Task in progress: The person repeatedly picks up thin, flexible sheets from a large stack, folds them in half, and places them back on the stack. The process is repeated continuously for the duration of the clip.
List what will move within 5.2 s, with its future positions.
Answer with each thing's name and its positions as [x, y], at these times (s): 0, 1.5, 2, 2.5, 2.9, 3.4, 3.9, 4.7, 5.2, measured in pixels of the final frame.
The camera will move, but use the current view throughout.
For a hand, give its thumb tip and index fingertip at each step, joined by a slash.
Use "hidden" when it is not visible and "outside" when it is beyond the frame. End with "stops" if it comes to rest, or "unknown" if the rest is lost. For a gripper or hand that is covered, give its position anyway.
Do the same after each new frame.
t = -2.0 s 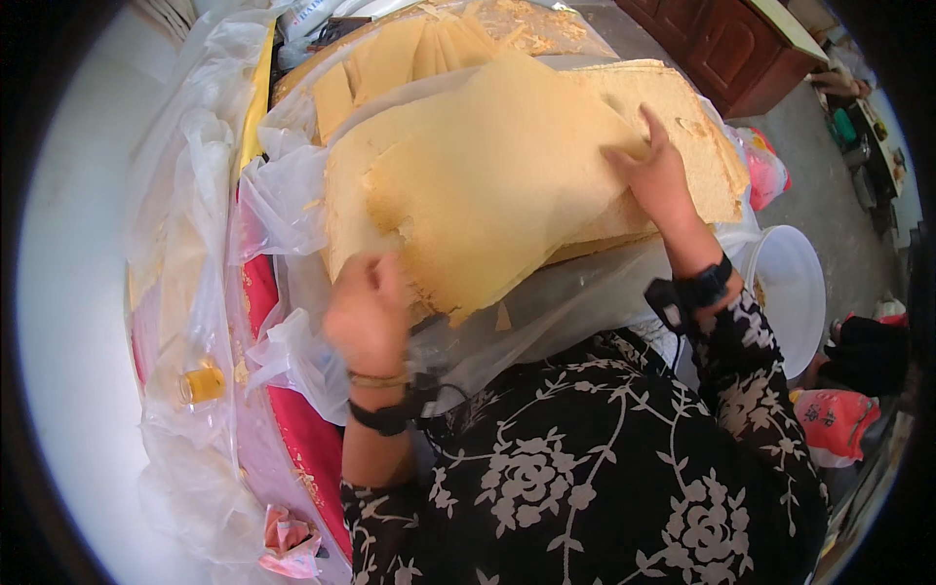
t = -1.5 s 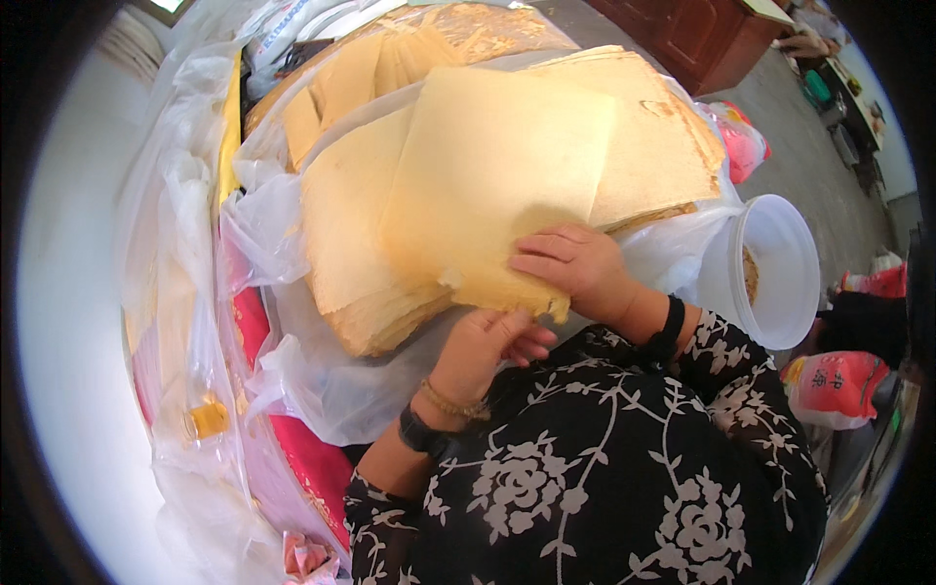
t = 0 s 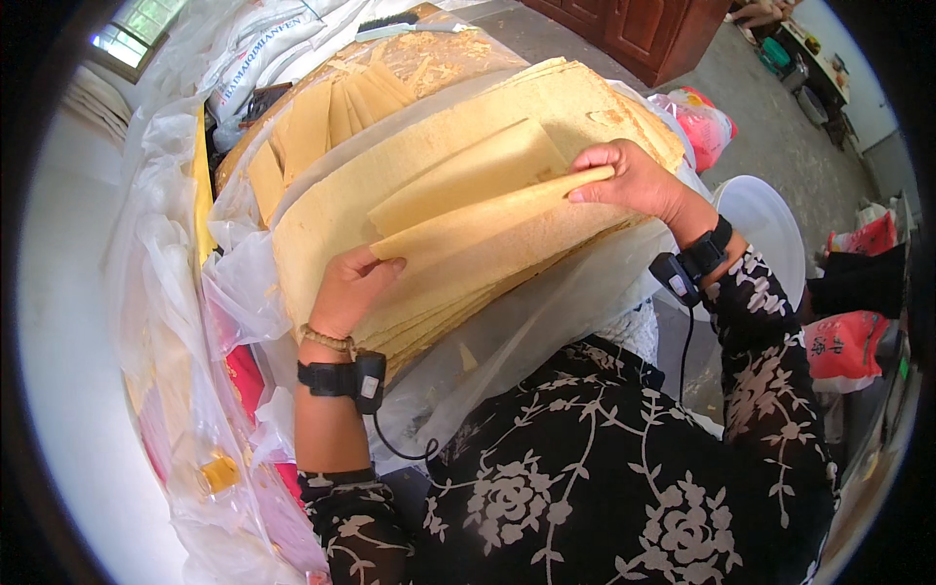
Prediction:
thin yellow pancake sheet: [475, 208] [470, 205] [475, 209] [262, 181] stops
thin yellow pancake sheet: [468, 129] [468, 129] [468, 129] [468, 129] [468, 129] [468, 129] [572, 165] [544, 175] [532, 179]
left hand: [396, 261]/[403, 252] [474, 247]/[448, 192] [432, 219]/[412, 217] [259, 198]/[255, 203] [268, 200]/[255, 207] [560, 253]/[547, 190] [549, 245]/[534, 185] [605, 201]/[589, 163] [604, 202]/[580, 171]
right hand: [570, 196]/[567, 185] [498, 214]/[482, 169] [519, 210]/[514, 152] [528, 223]/[520, 171] [517, 221]/[511, 168] [632, 218]/[616, 211] [636, 200]/[629, 203] [605, 181]/[597, 195] [615, 184]/[601, 192]

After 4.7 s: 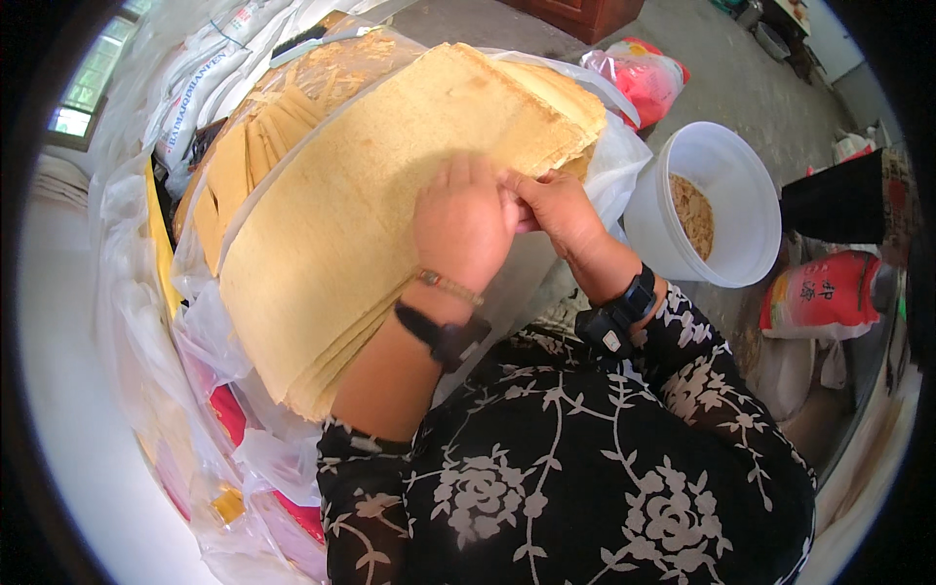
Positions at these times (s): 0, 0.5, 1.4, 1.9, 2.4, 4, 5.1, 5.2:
thin yellow pancake sheet: [388, 205] [385, 206] [257, 177] [298, 266] [300, 280] [343, 270] [350, 232] [347, 232]
left hand: [503, 195]/[478, 158] [502, 196]/[472, 167] [234, 233]/[249, 219] [264, 361]/[275, 355] [280, 374]/[288, 387] [405, 295]/[380, 265] [324, 353]/[345, 379] [313, 375]/[327, 387]
right hand: [502, 172]/[502, 186] [515, 172]/[507, 181] [508, 157]/[508, 169] [388, 234]/[400, 248] [308, 284]/[323, 274] [417, 242]/[418, 244] [401, 319]/[355, 311] [407, 311]/[362, 310]

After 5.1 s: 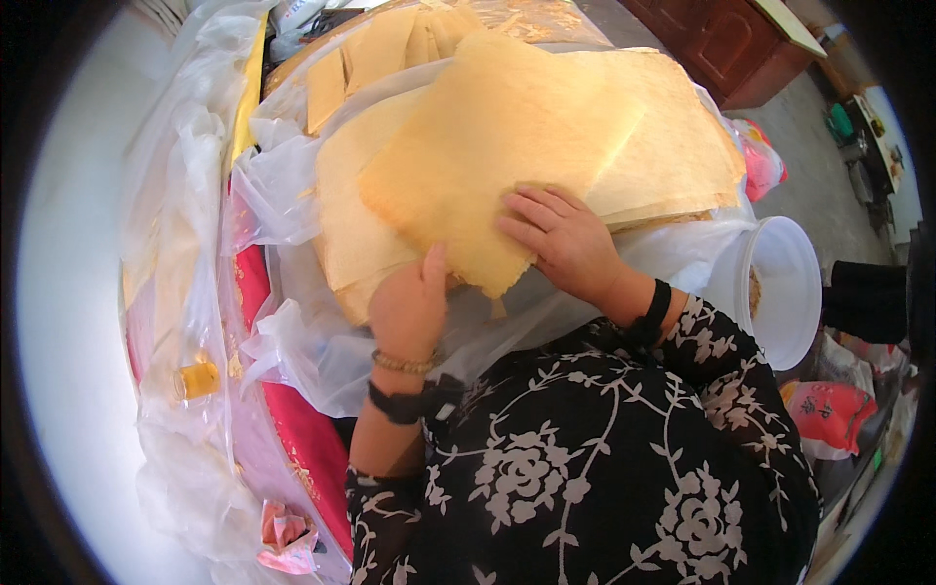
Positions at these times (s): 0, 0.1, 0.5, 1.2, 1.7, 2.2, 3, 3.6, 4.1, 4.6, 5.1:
thin yellow pancake sheet: [494, 154] [499, 151] [541, 165] [533, 144] [548, 143] [547, 153] [540, 159] [524, 162] [482, 95] [296, 97] [323, 97]
left hand: [437, 249]/[433, 288] [416, 265]/[413, 287] [424, 265]/[443, 216] [469, 181]/[446, 172] [481, 214]/[500, 169] [459, 160]/[458, 172] [568, 207]/[550, 140] [508, 161]/[492, 136] [429, 109]/[425, 118] [283, 110]/[284, 117] [309, 114]/[302, 123]
right hand: [534, 251]/[502, 220] [546, 245]/[512, 221] [630, 229]/[613, 211] [595, 185]/[596, 143] [632, 198]/[609, 170] [630, 141]/[626, 143] [583, 159]/[575, 121] [581, 175]/[566, 137] [624, 149]/[627, 103] [630, 175]/[623, 128] [624, 169]/[618, 124]

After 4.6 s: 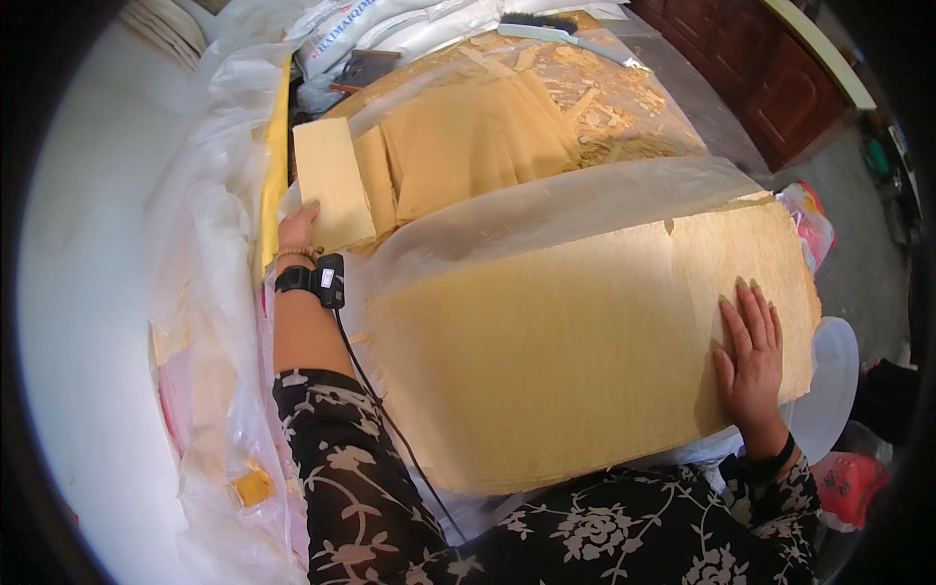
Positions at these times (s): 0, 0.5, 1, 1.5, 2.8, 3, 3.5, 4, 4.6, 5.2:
thin yellow pancake sheet: [333, 183] [365, 182] [370, 190] stops
thin yellow pancake sheet: [585, 344] [585, 344] [585, 344] [585, 344] [648, 328] [647, 316] [657, 312] [648, 316] [682, 345] [558, 322]
left hand: [319, 201]/[321, 206] [350, 204]/[342, 211] [555, 469]/[578, 406] [540, 437]/[543, 393] [604, 421]/[616, 398] [635, 413]/[649, 388] [640, 412]/[659, 390] [645, 413]/[663, 389] [533, 427]/[548, 408] [478, 442]/[472, 407]
right hand: [723, 352]/[728, 302] [719, 347]/[724, 298] [716, 321]/[723, 280] [768, 392]/[754, 370] [773, 363]/[758, 338] [739, 377]/[719, 357] [734, 376]/[715, 359] [731, 383]/[714, 365] [823, 362]/[825, 333] [576, 439]/[553, 413]

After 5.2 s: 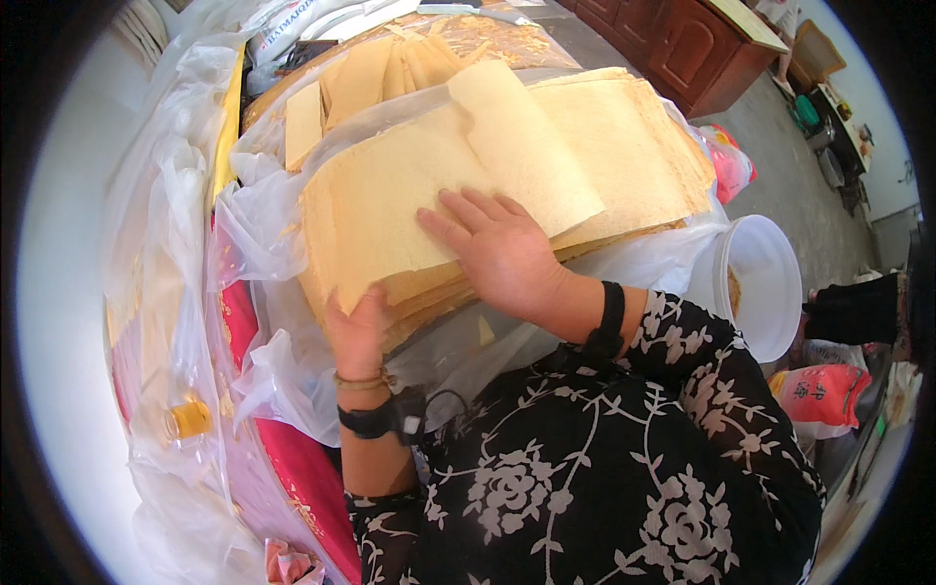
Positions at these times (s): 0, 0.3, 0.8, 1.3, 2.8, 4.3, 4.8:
thin yellow pancake sheet: [446, 183] [441, 190] [434, 203] [441, 198] [531, 179] [527, 185] [510, 181]
left hand: [377, 281]/[374, 255] [318, 286]/[350, 271] [343, 292]/[346, 285] [357, 277]/[361, 264] [466, 215]/[444, 226] [472, 231]/[476, 216] [425, 186]/[417, 206]
right hand: [461, 250]/[429, 210] [454, 277]/[421, 242] [494, 182]/[499, 138] [475, 266]/[453, 221] [604, 190]/[605, 180] [610, 200]/[601, 191] [590, 158]/[592, 171]

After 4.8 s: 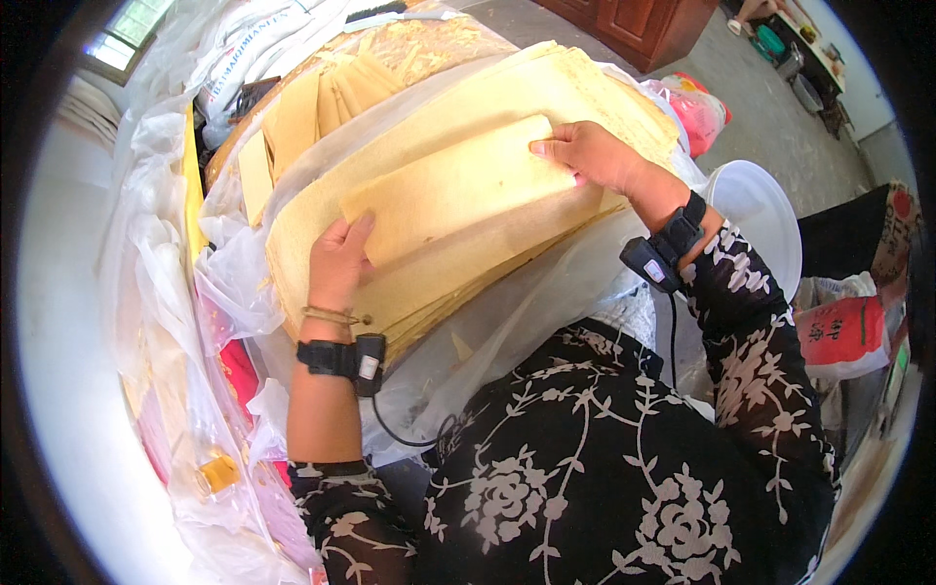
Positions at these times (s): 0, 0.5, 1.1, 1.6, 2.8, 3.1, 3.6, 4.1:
thin yellow pancake sheet: [456, 190] [462, 174] [454, 180] [446, 172] [468, 134] [298, 124] [248, 173] [252, 171]
left hand: [369, 219]/[368, 239] [460, 215]/[416, 164] [506, 235]/[474, 167] [453, 230]/[423, 165] [453, 209]/[455, 189] [332, 208]/[332, 187] [250, 208]/[248, 204] [247, 206]/[232, 213]
right hand: [530, 148]/[539, 159] [526, 140]/[544, 146] [489, 177]/[487, 140] [481, 198]/[468, 153] [494, 120]/[479, 122] [474, 164]/[466, 134] [499, 200]/[477, 165] [492, 197]/[472, 160]

